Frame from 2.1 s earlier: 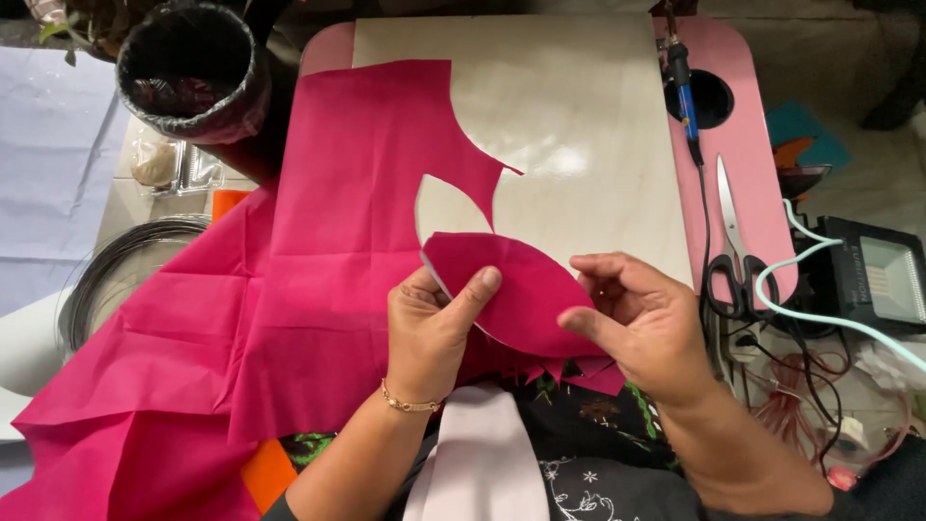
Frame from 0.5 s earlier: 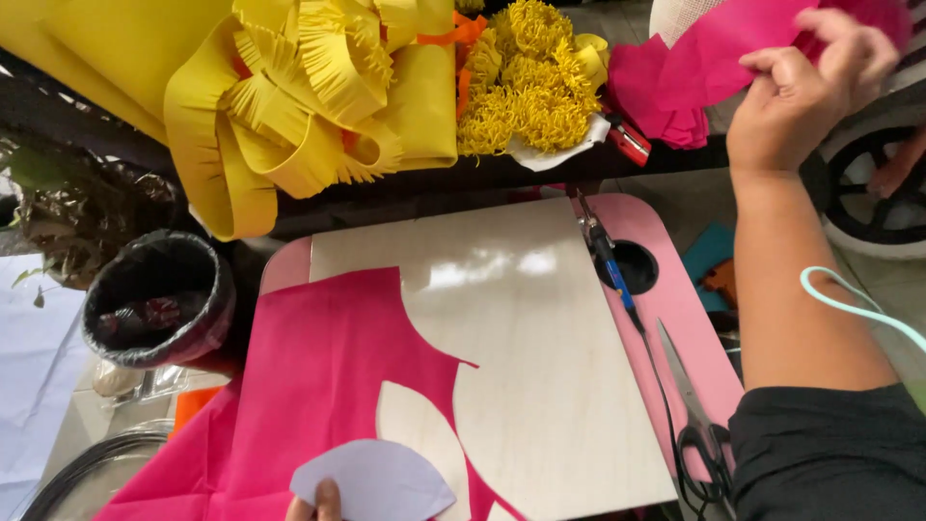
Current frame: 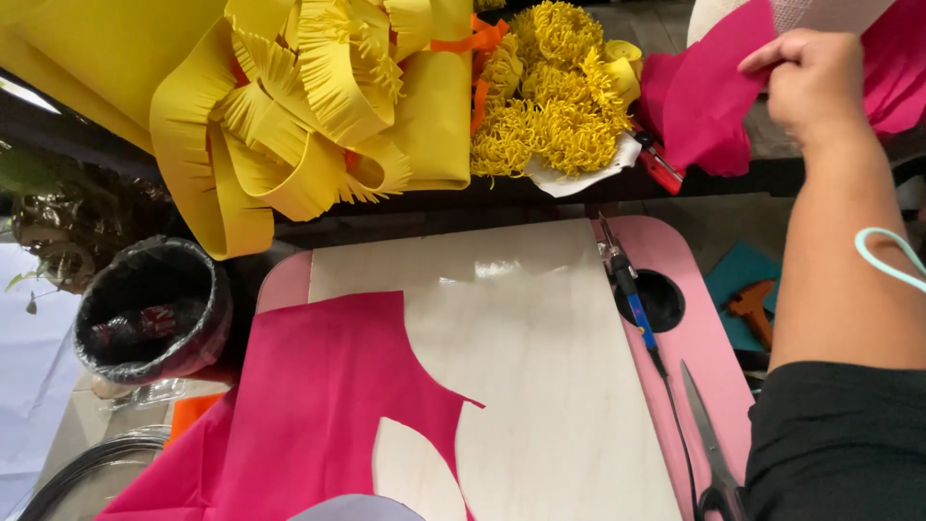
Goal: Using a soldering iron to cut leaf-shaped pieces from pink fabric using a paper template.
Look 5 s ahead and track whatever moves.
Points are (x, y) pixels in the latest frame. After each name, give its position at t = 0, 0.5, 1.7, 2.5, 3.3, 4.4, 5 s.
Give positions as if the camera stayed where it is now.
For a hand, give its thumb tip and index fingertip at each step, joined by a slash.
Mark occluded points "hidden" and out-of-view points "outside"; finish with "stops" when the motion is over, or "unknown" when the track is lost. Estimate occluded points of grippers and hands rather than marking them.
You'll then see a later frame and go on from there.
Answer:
pink leaf-shaped fabric piece: (716, 75) (689, 114) hidden hidden hidden hidden hidden
white leaf-shaped paper template: hidden (358, 519) (451, 447) (431, 461) (436, 429) stops
large pink fabric sheet: (304, 427) (304, 427) outside outside outside stops
right hand: (794, 78)/(743, 67) (599, 220)/(597, 214) (476, 476)/(477, 456) (455, 418)/(458, 431) outside/(482, 491) stops

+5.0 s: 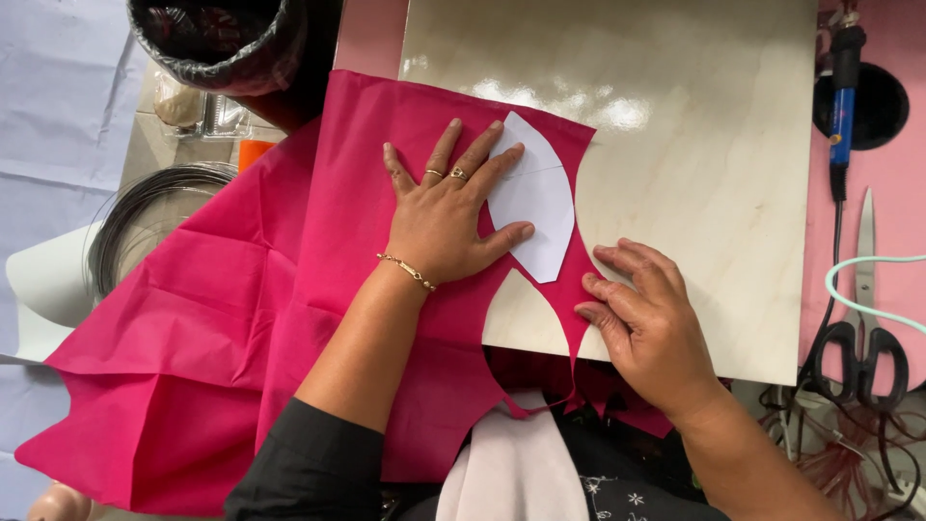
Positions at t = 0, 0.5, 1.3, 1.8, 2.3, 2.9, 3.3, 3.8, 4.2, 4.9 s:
blue and black soldering iron: (843, 101) (843, 101) (842, 77) (919, 79) (773, 263) (704, 193) (645, 140) (609, 142) stops
right hand: (575, 304)/(585, 281) (574, 308)/(581, 282) (825, 102)/(869, 89) (901, 127)/(883, 103) (738, 323)/(765, 267) (657, 187)/(686, 171) (605, 135)/(617, 125) (577, 139)/(588, 126) (573, 138)/(584, 125) (570, 144)/(581, 131)

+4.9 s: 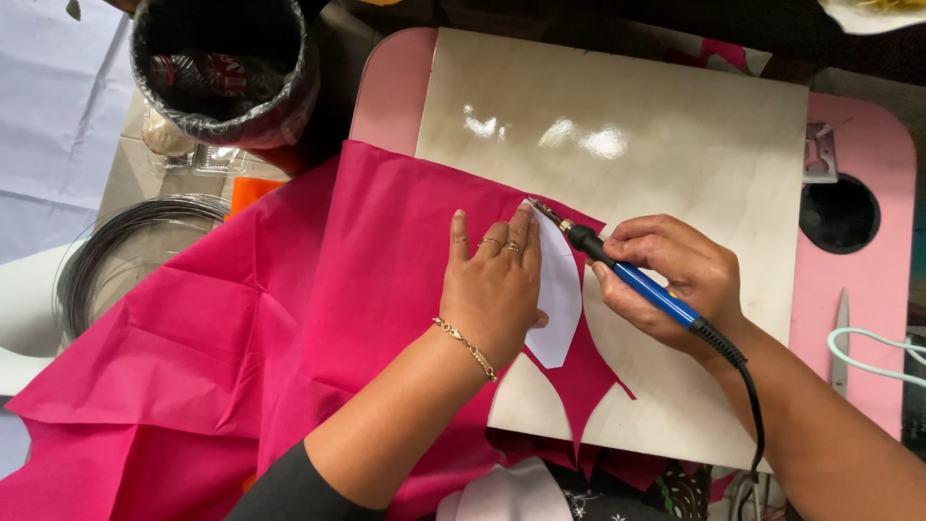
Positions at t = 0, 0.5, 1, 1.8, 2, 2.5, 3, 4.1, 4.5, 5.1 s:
blue and black soldering iron: (629, 274) (641, 281) (650, 292) (666, 312) (669, 319) (669, 339) (665, 351) (663, 388) (662, 396) (657, 407)
left hand: (539, 322)/(531, 224) (538, 323)/(530, 225) (539, 322)/(529, 225) (537, 318)/(539, 224) (538, 321)/(547, 233) (538, 319)/(550, 233) (540, 319)/(558, 244) (541, 320)/(566, 259) (540, 321)/(565, 269) (558, 343)/(572, 271)
right hand: (596, 263)/(607, 252) (607, 272)/(618, 261) (619, 279)/(630, 270) (636, 305)/(650, 297) (637, 309)/(652, 304) (641, 326)/(656, 321) (637, 337)/(654, 335) (635, 367)/(651, 362) (633, 375)/(652, 373) (631, 387)/(650, 382)

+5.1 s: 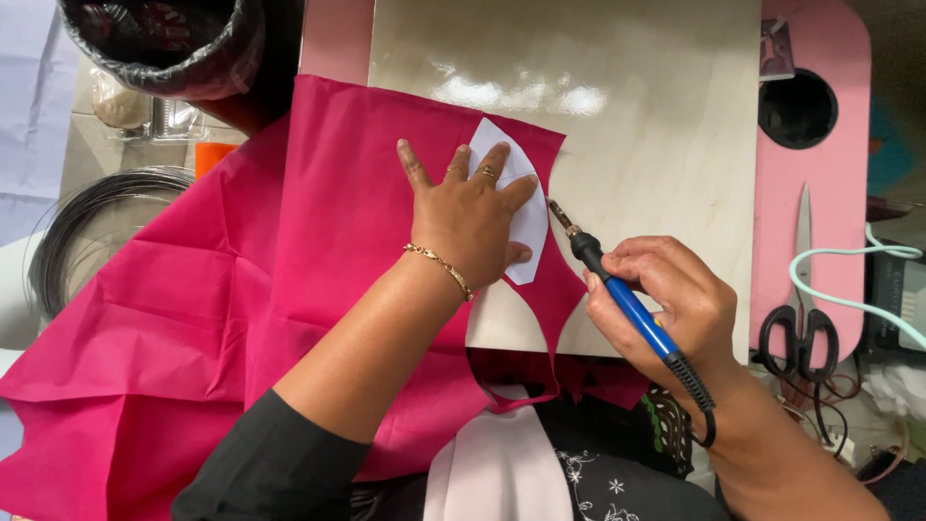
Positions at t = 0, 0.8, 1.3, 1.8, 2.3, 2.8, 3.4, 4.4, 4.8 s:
blue and black soldering iron: (615, 289) (607, 311) (601, 328) (594, 342) (583, 352) (573, 355) (562, 372) (557, 386) (552, 396)
left hand: (524, 254)/(532, 182) (523, 254)/(529, 186) (520, 255)/(527, 188) (523, 255)/(527, 188) (523, 257)/(524, 195) (524, 257)/(521, 198) (520, 260)/(520, 199) (518, 273)/(524, 190) (516, 273)/(522, 192)
right hand: (590, 275)/(607, 267) (585, 297)/(603, 293) (582, 310)/(597, 309) (575, 323)/(592, 325) (570, 329)/(581, 333) (561, 332)/(571, 336) (552, 351)/(561, 355) (541, 363)/(555, 367) (536, 375)/(550, 379)

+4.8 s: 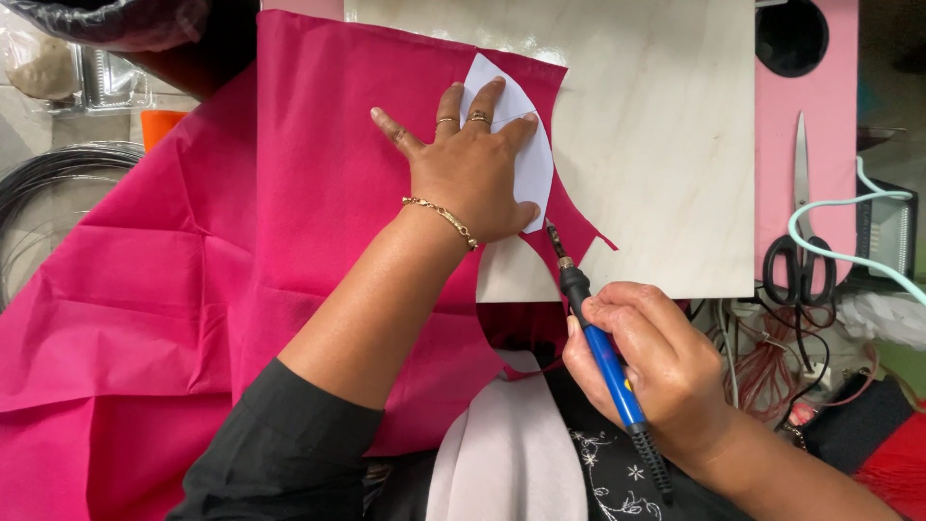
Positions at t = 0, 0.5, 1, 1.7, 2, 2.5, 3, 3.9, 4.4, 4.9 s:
blue and black soldering iron: (595, 333) (592, 341) (592, 344) (694, 282) (700, 239) (681, 219) (684, 212) (693, 199) (707, 195) (716, 200)
right hand: (575, 313)/(591, 315) (573, 324)/(588, 325) (572, 327)/(588, 329) (663, 276)/(675, 280) (679, 238)/(691, 238) (654, 220)/(666, 220) (651, 216)/(668, 216) (660, 204)/(669, 210) (674, 200)/(680, 204) (684, 210)/(691, 203)

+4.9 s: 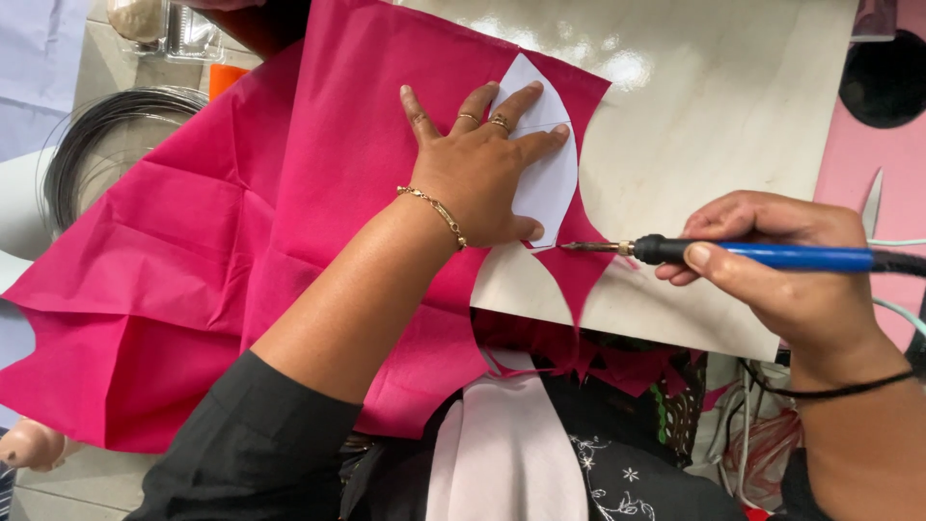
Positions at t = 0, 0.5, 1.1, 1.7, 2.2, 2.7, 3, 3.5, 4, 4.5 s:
blue and black soldering iron: (723, 253) (698, 265) (680, 231) (770, 184) (708, 188) (655, 117) (648, 109) (643, 108) (658, 120) (679, 146)
star-shaped pink fabric scrap: hidden (575, 265) (599, 251) (668, 207) (620, 286) stops
left hand: (538, 240)/(561, 134) (537, 241)/(562, 136) (536, 241)/(562, 135) (535, 243)/(560, 138) (539, 238)/(534, 99) (538, 238)/(523, 87) (537, 239)/(523, 85) (540, 238)/(524, 88) (536, 238)/(526, 87) (538, 236)/(534, 89)
right hand: (686, 256)/(696, 251) (606, 265)/(665, 252) (595, 234)/(667, 211) (675, 184)/(764, 168) (664, 169)/(684, 153) (609, 114)/(625, 94) (607, 106)/(619, 87) (603, 107)/(614, 86) (617, 117)/(629, 100) (638, 143)/(652, 128)

